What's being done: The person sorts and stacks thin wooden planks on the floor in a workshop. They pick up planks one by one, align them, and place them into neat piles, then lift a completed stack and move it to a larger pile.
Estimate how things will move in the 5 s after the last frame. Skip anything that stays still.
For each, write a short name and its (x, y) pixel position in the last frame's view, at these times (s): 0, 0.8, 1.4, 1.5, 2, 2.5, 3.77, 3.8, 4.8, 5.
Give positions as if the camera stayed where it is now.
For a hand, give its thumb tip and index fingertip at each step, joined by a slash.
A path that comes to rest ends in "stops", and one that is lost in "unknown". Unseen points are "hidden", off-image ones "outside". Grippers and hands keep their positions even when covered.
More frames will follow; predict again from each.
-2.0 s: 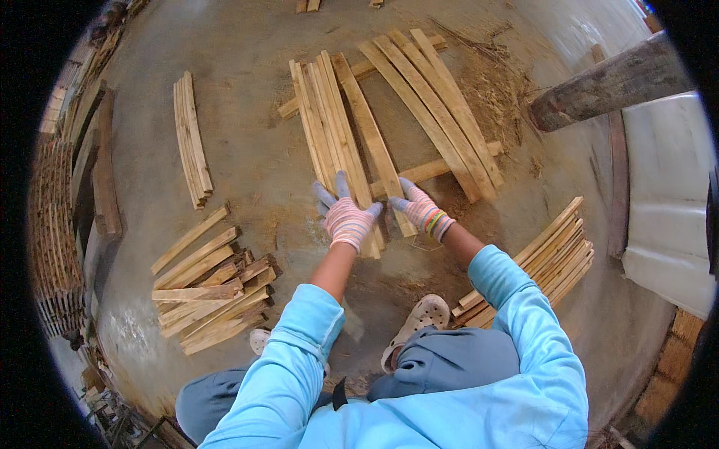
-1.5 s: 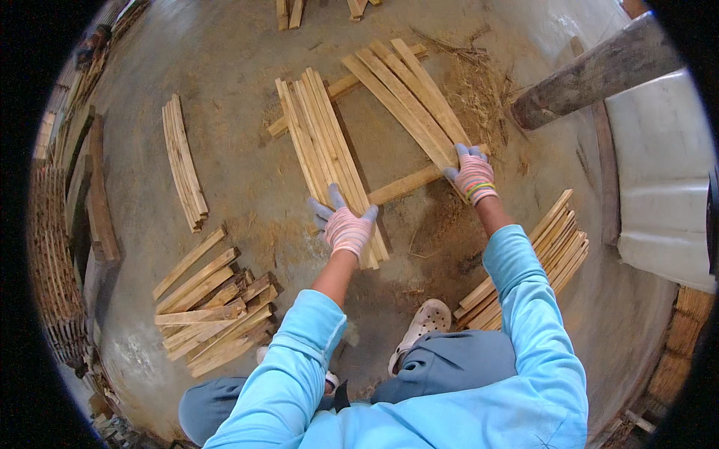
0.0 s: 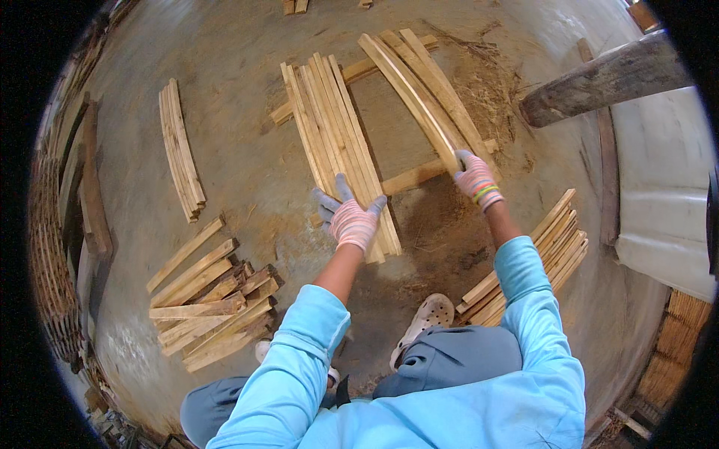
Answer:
bundle of aligned pale wooden slats: (336, 148) (336, 148) (336, 148) (336, 148) (336, 148) (336, 148) (336, 148) (336, 148) (284, 48) (285, 55)
thin pale wooden slat: (419, 103) (372, 145) hidden hidden hidden hidden hidden hidden hidden hidden
thin pale wooden slat: (433, 103) (427, 98) (389, 139) (379, 147) (379, 147) (379, 147) hidden hidden hidden hidden
thin pale wooden slat: (452, 99) (452, 99) (452, 99) (452, 99) (431, 106) (412, 115) (378, 147) (378, 147) hidden hidden
thin pale wooden slat: (443, 99) (443, 99) (443, 99) (443, 99) (443, 99) (443, 99) (382, 149) (380, 148) hidden hidden
right hand: (455, 176)/(451, 156) (472, 160)/(471, 142) (417, 208)/(411, 191) (417, 207)/(411, 194) (453, 187)/(460, 162) (421, 161)/(432, 137) (390, 157)/(397, 146) (389, 157)/(396, 144) (318, 78)/(337, 36) (318, 107)/(338, 69)

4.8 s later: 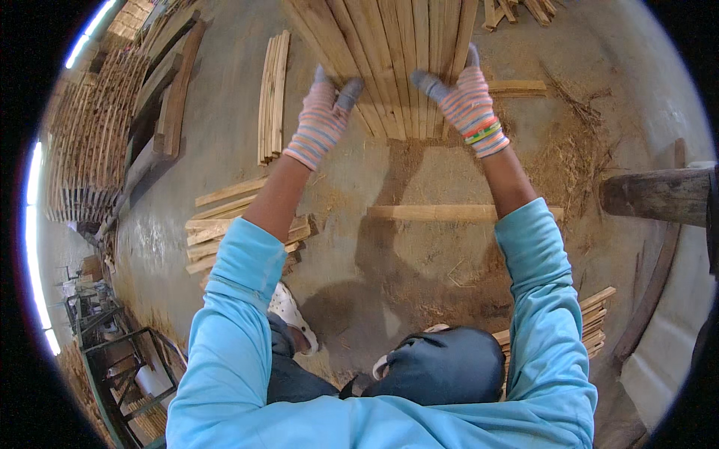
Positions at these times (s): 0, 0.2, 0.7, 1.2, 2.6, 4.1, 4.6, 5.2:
bundle of aligned pale wooden slats: (393, 51) (398, 54) (312, 80) (309, 81) (287, 83) stops
pair of stacked wooden slats: (461, 212) (461, 212) (461, 212) (461, 212) (461, 212) (537, 142) (513, 168) (512, 170)
flat golden wooden slat: (502, 88) (502, 88) (502, 88) (502, 88) (511, 134) (344, 85) (420, 145) (398, 139)
thin knotty wooden slat: hidden hidden hidden hidden (460, 113) (340, 88) (410, 174) (420, 143)
left hand: (337, 73)/(337, 75) (369, 105)/(357, 87) (298, 93)/(293, 91) (287, 108)/(279, 94) (259, 152)/(253, 123) (322, 134)/(327, 131) (391, 193)/(384, 175) (364, 178)/(369, 173)
right hand: (419, 89)/(449, 54) (412, 112)/(443, 83) (325, 95)/(349, 69) (327, 91)/(358, 75) (423, 148)/(451, 140) (505, 205)/(510, 206) (503, 208)/(519, 204) (398, 209)/(418, 194)

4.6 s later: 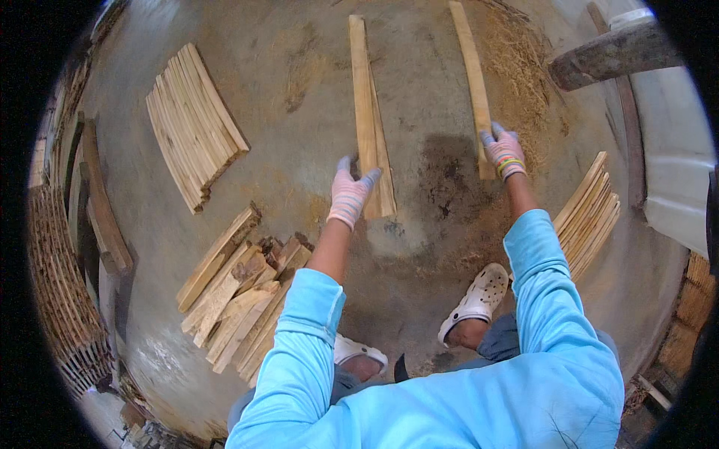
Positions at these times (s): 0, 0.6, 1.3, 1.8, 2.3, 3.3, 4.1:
pair of stacked wooden slats: (474, 88) (477, 88) (477, 88) (482, 81) (467, 94) (453, 94) (436, 79)
flat golden wooden slat: (364, 112) (335, 121) (339, 120) (334, 120) (329, 118) (334, 118) (336, 121)
thin knotty wooden slat: (381, 140) (374, 105) (396, 99) (384, 112) stops
left hand: (373, 168)/(354, 155) (338, 168)/(338, 162) (346, 172)/(344, 166) (339, 171)/(334, 162) (334, 166)/(334, 163) (337, 175)/(338, 165) (343, 175)/(337, 164)
right hand: (483, 128)/(493, 118) (389, 181)/(398, 156) (400, 162)/(408, 145) (489, 135)/(495, 127) (482, 146)/(474, 141) (449, 155)/(451, 135) (443, 157)/(460, 142)

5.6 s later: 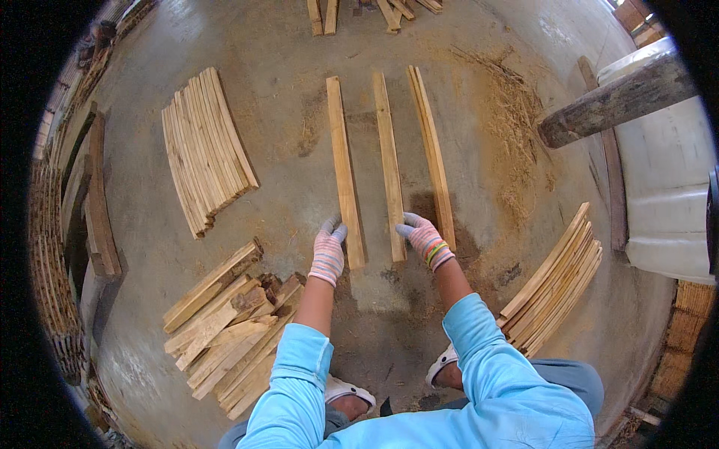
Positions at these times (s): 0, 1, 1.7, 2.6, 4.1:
pair of stacked wooden slats: (435, 155) (435, 155) (435, 155) (425, 138) (226, 128)
flat golden wooden slat: (344, 168) (359, 155) (544, 256) hidden hidden
thin knotty wooden slat: (389, 164) (370, 155) (551, 260) hidden hidden
left hand: (345, 226)/(344, 214) (353, 224)/(357, 214) (380, 234)/(385, 225) (444, 218)/(420, 200) (194, 270)/(178, 258)
right hand: (395, 226)/(396, 217) (362, 216)/(381, 208) (516, 280)/(537, 284) (485, 231)/(500, 224) (259, 159)/(275, 153)

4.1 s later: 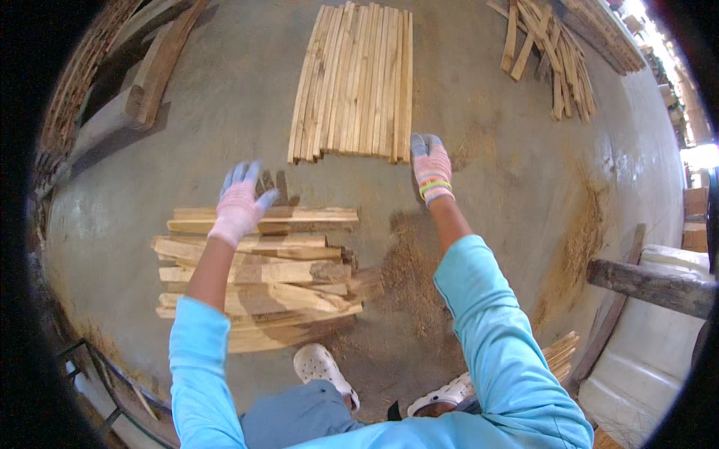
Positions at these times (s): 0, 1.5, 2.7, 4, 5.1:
left hand: (268, 194)/(253, 167) (181, 283)/(168, 278) (221, 303)/(227, 294) unknown
right hand: (416, 140)/(425, 144) (295, 196)/(303, 171) (244, 285)/(254, 259) unknown

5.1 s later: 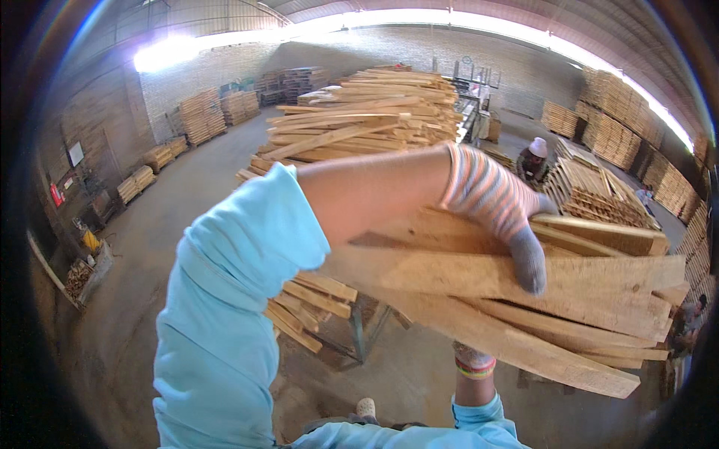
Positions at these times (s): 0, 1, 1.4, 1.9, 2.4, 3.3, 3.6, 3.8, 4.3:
bunch of rough wooden offcuts: (494, 292) (361, 113) (349, 135) (349, 135) (349, 135) hidden hidden hidden hidden
left hand: (527, 296)/(548, 235) (356, 76)/(358, 70) (354, 106)/(345, 94) (318, 145)/(324, 122) (298, 126)/(299, 108) (525, 180)/(524, 179) (543, 205)/(542, 207) (550, 220)/(548, 222) (553, 233)/(552, 228)
right hand: (489, 310)/(486, 294) (345, 107)/(340, 100) (454, 94)/(453, 89) (442, 119)/(445, 116) (511, 266)/(520, 266) (568, 294)/(569, 297) (568, 271)/(569, 276) (560, 266)/(561, 269) (558, 259)/(557, 260)

